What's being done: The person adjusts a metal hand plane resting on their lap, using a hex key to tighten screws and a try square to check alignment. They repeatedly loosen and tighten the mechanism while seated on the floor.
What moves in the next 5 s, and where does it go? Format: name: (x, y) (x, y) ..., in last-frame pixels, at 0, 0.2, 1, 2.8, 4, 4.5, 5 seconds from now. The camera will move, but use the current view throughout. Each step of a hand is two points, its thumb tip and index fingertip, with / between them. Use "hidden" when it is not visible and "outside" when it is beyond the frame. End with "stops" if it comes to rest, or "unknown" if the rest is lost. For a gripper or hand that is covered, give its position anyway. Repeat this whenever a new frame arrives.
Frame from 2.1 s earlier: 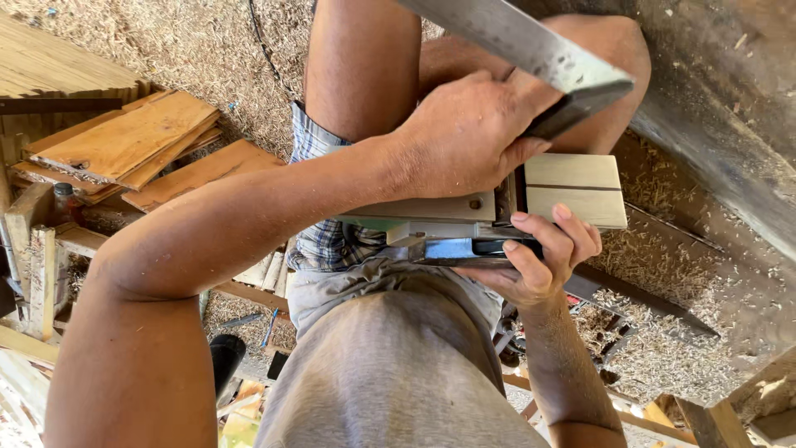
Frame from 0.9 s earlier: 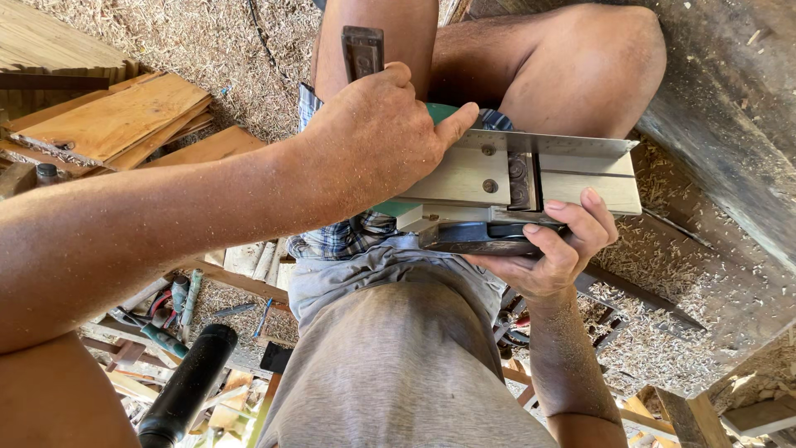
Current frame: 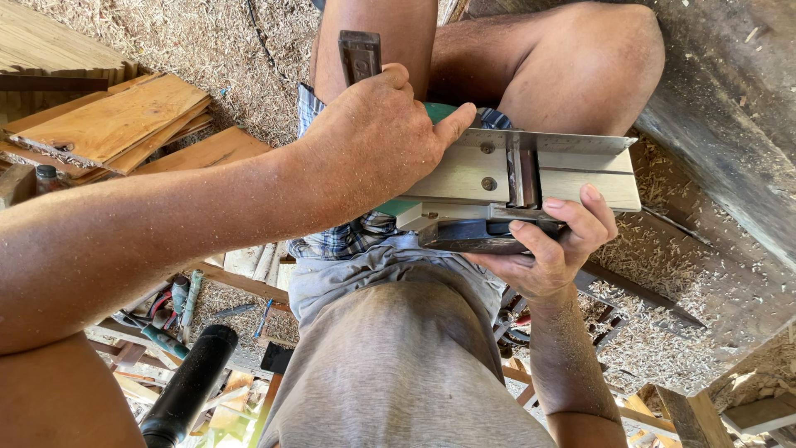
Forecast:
green electric hand planer: (491, 187) (491, 186) (494, 190) (534, 186) (531, 186) (542, 186) (490, 202)
steel try square with dark handle: (491, 139) (497, 141) (491, 182) (567, 136) hidden hidden (558, 92)
left hand: (396, 150)/(465, 104) (392, 161)/(469, 109) (397, 194)/(463, 140) (471, 128)/(488, 94) unknown
right hand: (454, 240)/(522, 228) (452, 239)/(536, 228) (456, 241)/(515, 226) (528, 234)/(615, 177) (544, 262)/(583, 199) (622, 187)/(569, 180) (462, 255)/(534, 240)

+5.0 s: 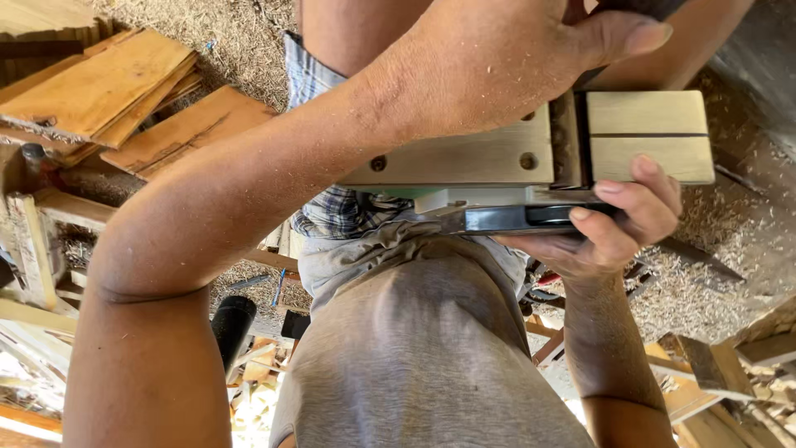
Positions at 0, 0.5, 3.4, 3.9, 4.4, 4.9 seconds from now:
green electric hand planer: (522, 164) (515, 172) (566, 139) (563, 139) (525, 153) (519, 182)
steel try square with dark handle: (628, 7) outside hidden hidden hidden outside
left hand: (637, 44)/(620, 18) (607, 62)/outside unknown
right hand: (487, 227)/(580, 211) (482, 226)/(563, 219) (566, 212)/(660, 153) (561, 202)/(634, 153) (505, 220)/(597, 197) (489, 232)/(566, 229)

